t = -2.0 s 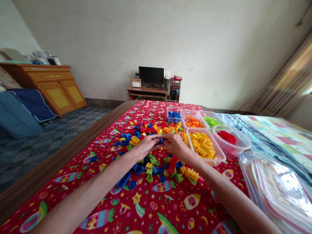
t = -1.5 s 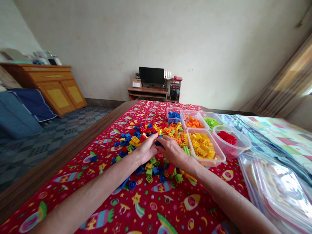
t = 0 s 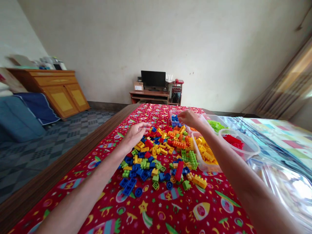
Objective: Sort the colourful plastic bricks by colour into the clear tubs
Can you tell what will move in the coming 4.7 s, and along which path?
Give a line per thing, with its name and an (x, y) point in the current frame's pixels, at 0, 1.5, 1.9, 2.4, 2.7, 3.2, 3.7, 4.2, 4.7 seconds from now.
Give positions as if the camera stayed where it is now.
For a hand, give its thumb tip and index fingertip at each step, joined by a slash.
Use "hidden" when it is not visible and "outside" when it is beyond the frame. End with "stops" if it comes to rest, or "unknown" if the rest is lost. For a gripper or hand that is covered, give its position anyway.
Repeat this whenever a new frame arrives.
left hand: (149, 129)/(152, 127) (160, 137)/(164, 136) (158, 136)/(163, 137) (155, 137)/(160, 137) (155, 137)/(161, 137) (159, 143)/(167, 138) (167, 149)/(173, 146) (167, 153)/(173, 148) (162, 149)/(170, 144)
right hand: (182, 119)/(180, 122) (179, 145)/(173, 141) (183, 133)/(178, 132) (174, 140)/(166, 135) (180, 127)/(174, 127) (174, 138)/(168, 137) unknown

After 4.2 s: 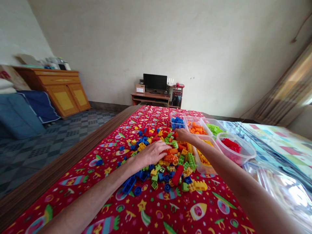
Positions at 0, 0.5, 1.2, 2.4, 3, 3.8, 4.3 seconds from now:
handful of orange bricks: (175, 135) (175, 137) (174, 139) (196, 120) hidden hidden hidden
left hand: (166, 154)/(172, 149) (162, 150)/(169, 146) (167, 171)/(172, 162) (166, 148)/(166, 149) (164, 143)/(163, 145) (158, 138)/(159, 136) (161, 137)/(162, 137)
right hand: (178, 138)/(175, 134) (175, 139)/(173, 134) (175, 142)/(173, 141) (195, 120)/(197, 120) (197, 122)/(194, 117) (175, 139)/(170, 137) (173, 137)/(167, 136)

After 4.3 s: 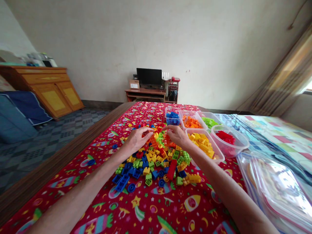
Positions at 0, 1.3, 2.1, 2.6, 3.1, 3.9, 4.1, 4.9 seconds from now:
handful of orange bricks: (154, 140) (162, 132) (200, 114) hidden hidden hidden hidden hidden
left hand: (154, 133)/(155, 133) (148, 129)/(151, 127) (154, 142)/(158, 141) (155, 142)/(160, 141) (150, 139)/(153, 136) (153, 142)/(156, 137) (152, 139)/(155, 134) (149, 144)/(154, 142)
right hand: (166, 132)/(161, 132) (162, 136)/(161, 127) (198, 112)/(199, 110) (183, 118)/(179, 119) (164, 145)/(162, 144) (159, 145)/(156, 143) (160, 144)/(159, 144) (155, 151)/(155, 144)

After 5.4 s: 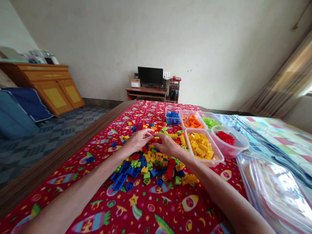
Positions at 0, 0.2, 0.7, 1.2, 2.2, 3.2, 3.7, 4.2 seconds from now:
handful of red bricks: (156, 140) (157, 141) (168, 131) (163, 144) (164, 136) (159, 136) (159, 135) (163, 132)
few red bricks: hidden hidden (144, 140) (143, 137) (150, 132) hidden hidden hidden
left hand: (155, 138)/(155, 133) (155, 135)/(155, 130) (148, 143)/(149, 140) (147, 140)/(150, 136) (155, 129)/(157, 130) (160, 142)/(164, 124) (160, 125)/(164, 127) (157, 124)/(160, 120)
right hand: (154, 144)/(151, 138) (151, 145)/(152, 139) (167, 125)/(168, 127) (160, 151)/(159, 149) (165, 130)/(163, 131) (157, 132)/(160, 137) (160, 129)/(161, 132) (161, 127)/(162, 130)

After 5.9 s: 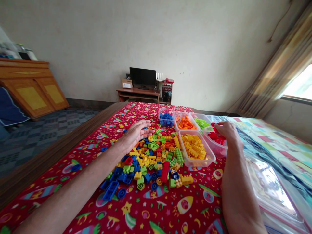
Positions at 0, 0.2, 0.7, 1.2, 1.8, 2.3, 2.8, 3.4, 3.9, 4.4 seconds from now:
handful of red bricks: (215, 129) (217, 137) hidden hidden hidden hidden hidden hidden hidden hidden
left hand: (148, 125)/(150, 122) (147, 124)/(150, 122) (147, 131)/(149, 129) (137, 147)/(139, 147) (136, 151)/(135, 152) (139, 144)/(143, 144) (145, 147)/(148, 145) (149, 146)/(148, 148) (147, 155)/(149, 152) (148, 149)/(150, 150)
right hand: (215, 125)/(214, 127) (218, 123)/(217, 123) (179, 122)/(176, 123) (162, 146)/(161, 148) (155, 151)/(158, 148) (156, 144)/(154, 144) (157, 143)/(156, 142) (156, 144)/(157, 143) (156, 153)/(154, 151) (159, 144)/(158, 146)

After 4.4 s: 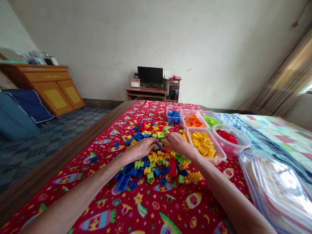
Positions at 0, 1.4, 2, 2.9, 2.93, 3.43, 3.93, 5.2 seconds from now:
handful of green bricks: (164, 140) (165, 133) (165, 133) (165, 134) (165, 134) (162, 137) (165, 135) (209, 118)
few green bricks: hidden (153, 144) (153, 144) (150, 138) (149, 138) (153, 135) hidden hidden
left hand: (157, 145)/(159, 146) (157, 149)/(158, 144) (157, 146)/(159, 142) (156, 132)/(154, 135) (156, 132)/(153, 135) (154, 130)/(157, 132) (156, 132)/(159, 129) (159, 140)/(162, 139)
right hand: (167, 140)/(167, 142) (162, 129)/(164, 131) (163, 130)/(161, 133) (159, 140)/(156, 135) (160, 140)/(157, 136) (159, 130)/(160, 136) (162, 138)/(159, 136) (206, 112)/(206, 114)

